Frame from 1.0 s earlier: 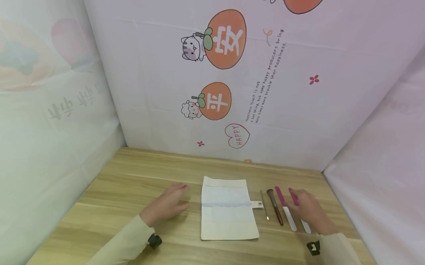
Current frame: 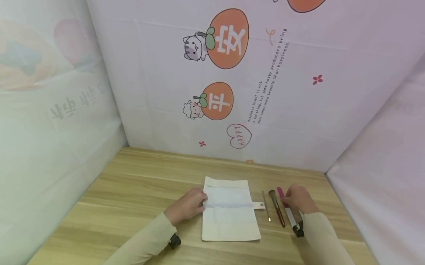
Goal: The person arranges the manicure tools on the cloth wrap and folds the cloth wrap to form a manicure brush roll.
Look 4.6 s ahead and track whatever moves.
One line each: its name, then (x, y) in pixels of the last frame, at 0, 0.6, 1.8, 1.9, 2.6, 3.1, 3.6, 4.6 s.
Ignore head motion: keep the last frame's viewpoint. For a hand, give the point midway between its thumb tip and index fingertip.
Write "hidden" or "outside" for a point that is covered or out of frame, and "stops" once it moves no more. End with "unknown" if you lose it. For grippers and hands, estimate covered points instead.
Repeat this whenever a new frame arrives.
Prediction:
pink and white nail file: (288, 209) (287, 209) (278, 197) (273, 196) (226, 182) (218, 178) (214, 184) (212, 201)
right hand: (288, 201) (288, 201) (281, 190) (276, 189) (229, 175) (223, 170) (218, 178) (219, 191)

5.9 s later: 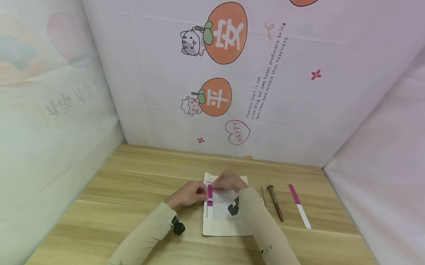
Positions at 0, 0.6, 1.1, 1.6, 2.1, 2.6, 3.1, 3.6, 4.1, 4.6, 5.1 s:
pink and white nail file: (299, 206) (299, 206) (299, 206) (299, 206) (300, 206) (300, 206) (299, 206) (299, 204) (286, 192) (249, 183) (226, 174)
left hand: (212, 198) (220, 197) (221, 201) stops
right hand: (217, 186) (255, 186) (293, 193) (304, 202) (301, 200) (303, 200) (301, 197) (301, 198) (288, 186) (249, 176) (229, 167)

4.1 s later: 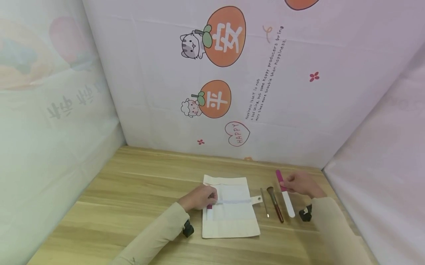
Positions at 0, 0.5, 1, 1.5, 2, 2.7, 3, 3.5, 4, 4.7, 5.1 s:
pink and white nail file: (285, 193) (249, 184) (226, 175) (218, 175) (217, 181) (218, 193) (218, 199) (218, 201) (218, 200) (219, 203) (219, 205)
right hand: (287, 187) (249, 177) (229, 168) (223, 169) (221, 175) (222, 187) (223, 192) (222, 187) (222, 186) (225, 191) (225, 192)

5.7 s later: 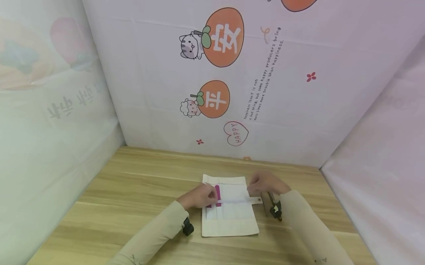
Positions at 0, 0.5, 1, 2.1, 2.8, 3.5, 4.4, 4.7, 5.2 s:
thin metal cuticle pusher: (264, 205) (264, 205) (265, 201) (267, 191) (246, 180) (228, 180) (224, 192) (226, 196) (226, 198)
left hand: (221, 202) (226, 202) stops
right hand: (255, 190) (267, 193) (268, 195) (270, 189) (252, 178) (232, 172) (229, 185) (231, 189) (232, 185)

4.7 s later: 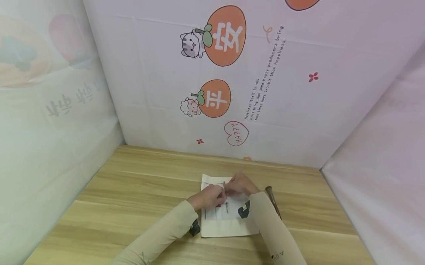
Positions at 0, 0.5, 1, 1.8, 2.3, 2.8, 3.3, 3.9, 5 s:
thin metal cuticle pusher: (226, 197) (226, 199) (226, 203) (227, 205) stops
brown-handled brush: (274, 202) (274, 202) (274, 202) (274, 202) (274, 202) (274, 202) (274, 202) (271, 209) (259, 188)
right hand: (231, 190) (232, 186) (231, 189) (231, 194) (239, 190) (271, 188) (283, 194) (277, 196) (261, 178)

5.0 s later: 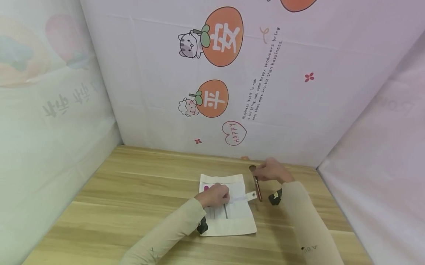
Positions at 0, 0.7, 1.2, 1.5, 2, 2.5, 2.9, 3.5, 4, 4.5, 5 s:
brown-handled brush: (256, 183) (235, 179) (230, 181) (228, 185) (230, 193) (230, 197) (230, 196) (232, 200) (232, 202) stops
left hand: (230, 200) (231, 201) (231, 201) (231, 200) (231, 200) (231, 200) (231, 200) (231, 201) (232, 200) (230, 200) (224, 192)
right hand: (259, 177) (238, 171) (232, 173) (230, 177) (234, 185) (234, 186) (233, 184) (236, 188) (235, 192) (236, 195) (246, 190)

